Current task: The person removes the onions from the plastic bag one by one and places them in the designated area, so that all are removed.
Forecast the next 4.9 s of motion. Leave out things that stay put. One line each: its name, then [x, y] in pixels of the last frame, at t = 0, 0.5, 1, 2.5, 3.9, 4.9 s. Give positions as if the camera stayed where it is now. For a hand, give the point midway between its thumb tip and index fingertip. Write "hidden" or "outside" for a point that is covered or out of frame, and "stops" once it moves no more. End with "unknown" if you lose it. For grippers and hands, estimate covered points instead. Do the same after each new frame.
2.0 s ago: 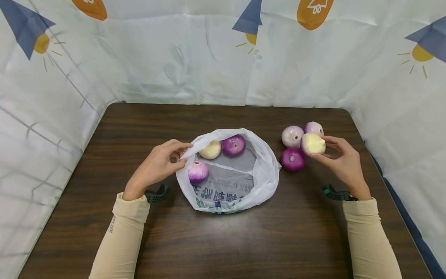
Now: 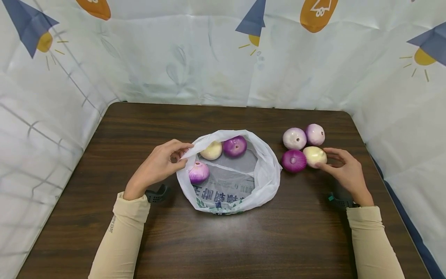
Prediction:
right hand: [317, 157] [324, 150] [311, 144] [232, 147] [194, 170] [192, 176]

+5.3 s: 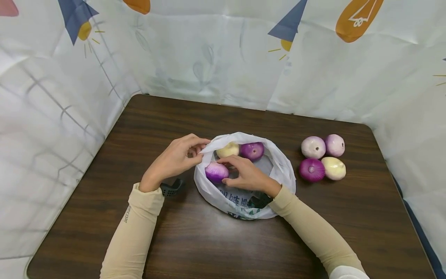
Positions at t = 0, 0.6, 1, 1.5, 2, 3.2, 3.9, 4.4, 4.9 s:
purple and white onion: [217, 172] [224, 169] [233, 166] [242, 163] [253, 160] [283, 152] [307, 151] [331, 151] [356, 151]
right hand: [213, 173] [222, 170] [232, 167] [240, 164] [251, 161] [282, 154] [306, 154] [331, 155] [355, 155]

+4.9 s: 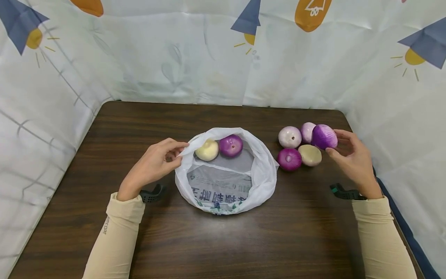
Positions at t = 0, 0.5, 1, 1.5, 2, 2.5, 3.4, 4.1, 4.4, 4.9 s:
purple and white onion: [324, 137] [336, 141] [333, 144] [329, 146] [328, 146] [325, 148] stops
right hand: [327, 141] [337, 145] [335, 147] [330, 149] [333, 150] [331, 144] [286, 137] [253, 139] [242, 143] [228, 149]

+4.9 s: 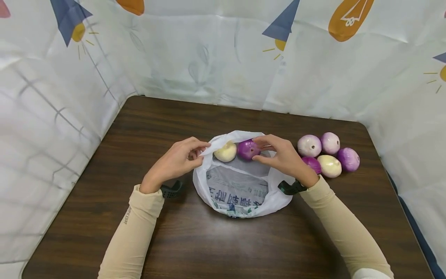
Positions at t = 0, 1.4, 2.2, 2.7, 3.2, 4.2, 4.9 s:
deep purple onion: [248, 150] [249, 148] [247, 148] [247, 150] [247, 153] [262, 151] [284, 155]
right hand: [248, 151] [242, 148] [241, 150] [241, 151] [241, 155] [258, 154] [281, 158]

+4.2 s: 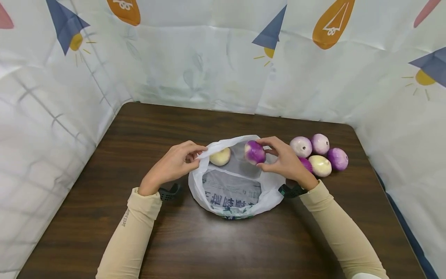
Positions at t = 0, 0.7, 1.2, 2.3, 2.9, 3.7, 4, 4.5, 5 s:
deep purple onion: [255, 152] [277, 156] [292, 163] [304, 182] [303, 186] [300, 188] [296, 185] stops
right hand: [251, 155] [274, 158] [289, 166] [301, 186] [297, 191] [298, 188] [297, 183] [287, 171] [264, 157]

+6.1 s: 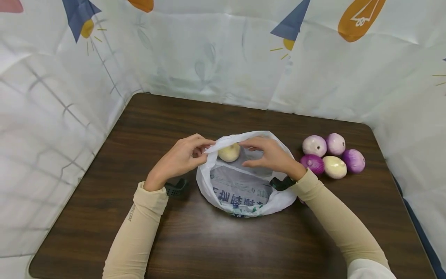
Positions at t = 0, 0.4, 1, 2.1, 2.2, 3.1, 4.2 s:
peeled pale yellow onion: [229, 152] [229, 152] [229, 152] [224, 149] [224, 149] [230, 154] [245, 156]
right hand: [235, 156] [230, 154] [227, 151] [220, 149] [220, 149] [226, 154] [243, 158]

